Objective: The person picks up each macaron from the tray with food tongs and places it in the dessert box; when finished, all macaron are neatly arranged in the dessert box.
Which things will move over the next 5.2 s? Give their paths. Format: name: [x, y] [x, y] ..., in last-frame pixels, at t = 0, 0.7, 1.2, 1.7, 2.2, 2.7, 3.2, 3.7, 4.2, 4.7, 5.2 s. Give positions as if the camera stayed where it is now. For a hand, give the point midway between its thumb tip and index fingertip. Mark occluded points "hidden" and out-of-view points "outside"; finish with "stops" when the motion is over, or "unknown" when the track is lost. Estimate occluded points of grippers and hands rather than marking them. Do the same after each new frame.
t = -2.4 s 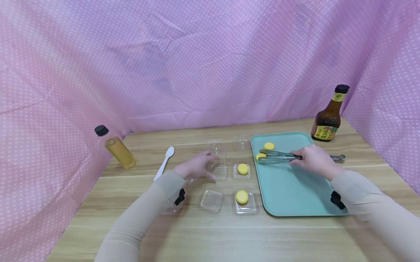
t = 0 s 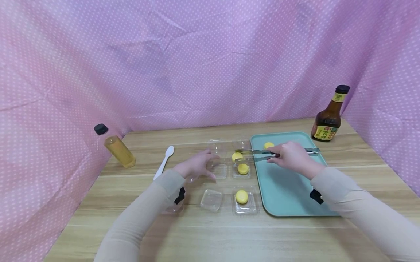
metal food tongs: [276, 154] [257, 157] [253, 158] [250, 157] [251, 157] [262, 156] [273, 156] [280, 154] [288, 156] [295, 154] [303, 152]
yellow macaron: [237, 157] [222, 162] [219, 164] [217, 165] [219, 169] stops
left hand: [216, 169] [216, 168] [216, 169] [216, 169] [216, 168] [217, 169] [218, 169] [219, 167] [215, 185] [212, 198] [211, 199]
right hand: [267, 157] [249, 160] [246, 164] [244, 165] [244, 162] [253, 161] [263, 158] [272, 157] [278, 158] [285, 155] [294, 151]

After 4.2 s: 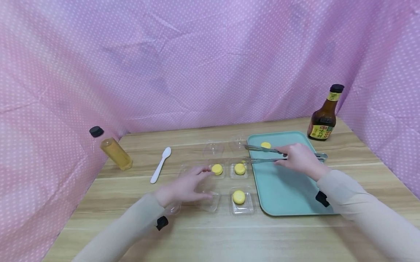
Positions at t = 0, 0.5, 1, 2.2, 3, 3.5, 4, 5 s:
metal food tongs: [285, 155] [291, 153] [299, 151] [298, 149] [300, 151] [300, 151] [300, 150] [304, 150]
left hand: [212, 186] [209, 198] stops
right hand: [275, 157] [281, 154] [290, 151] [289, 149] [292, 153] [292, 153] [292, 150] [295, 151]

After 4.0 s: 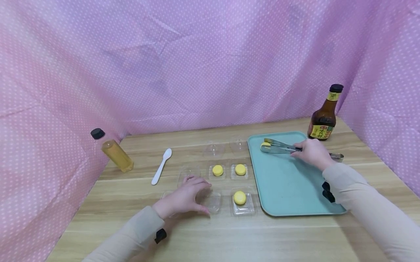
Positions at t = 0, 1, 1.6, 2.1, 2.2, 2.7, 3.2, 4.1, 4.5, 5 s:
metal food tongs: [301, 150] [304, 150] [295, 156] [285, 162] [282, 163] [269, 174] [252, 187] [249, 187] [249, 187] [255, 183]
yellow macaron: [266, 146] [265, 145] [254, 153] [245, 161] [243, 163] [231, 177] [216, 197] [213, 196] [212, 197] [208, 200]
right hand: [292, 150] [295, 151] [286, 157] [275, 164] [272, 166] [259, 177] [244, 193] [240, 192] [241, 191] [245, 188]

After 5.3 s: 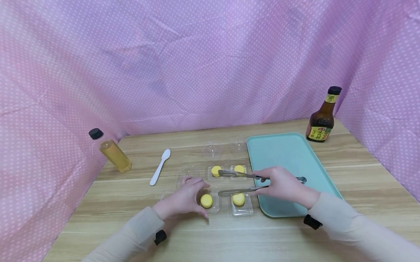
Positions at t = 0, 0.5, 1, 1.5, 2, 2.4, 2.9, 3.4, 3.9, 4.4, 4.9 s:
metal food tongs: [262, 182] [286, 172] [309, 165] [336, 166] [349, 169] stops
right hand: [252, 185] [275, 172] [304, 163] [332, 160] [347, 162] [346, 164] [347, 166] [349, 162] [339, 158] [316, 164] [292, 171]

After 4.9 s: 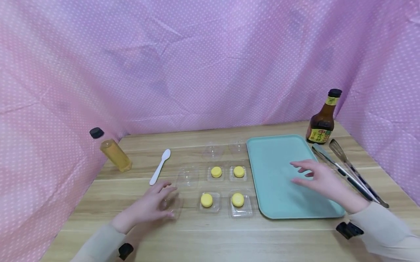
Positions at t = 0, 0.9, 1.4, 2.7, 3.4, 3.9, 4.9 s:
clear plastic dessert box lid: [169, 205] [169, 206] [169, 205] [198, 186] [225, 185] [229, 183] [235, 188]
left hand: [173, 204] [170, 211] [168, 208] [204, 184] [226, 183] [223, 175] [227, 190]
right hand: [292, 173] [258, 179] [248, 184] [233, 182] [231, 184] [237, 179] [240, 181]

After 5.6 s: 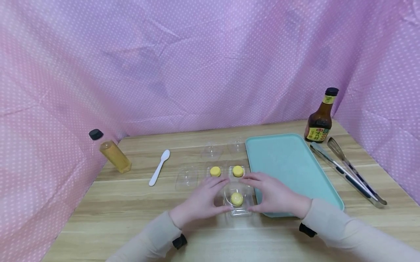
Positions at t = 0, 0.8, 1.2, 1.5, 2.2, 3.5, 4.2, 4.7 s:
left hand: [230, 196] [233, 204] [233, 205] [233, 206] [234, 207] [222, 192] [191, 180] [185, 179]
right hand: [242, 196] [243, 203] [244, 204] [244, 205] [244, 205] [244, 204] [243, 197] [242, 195]

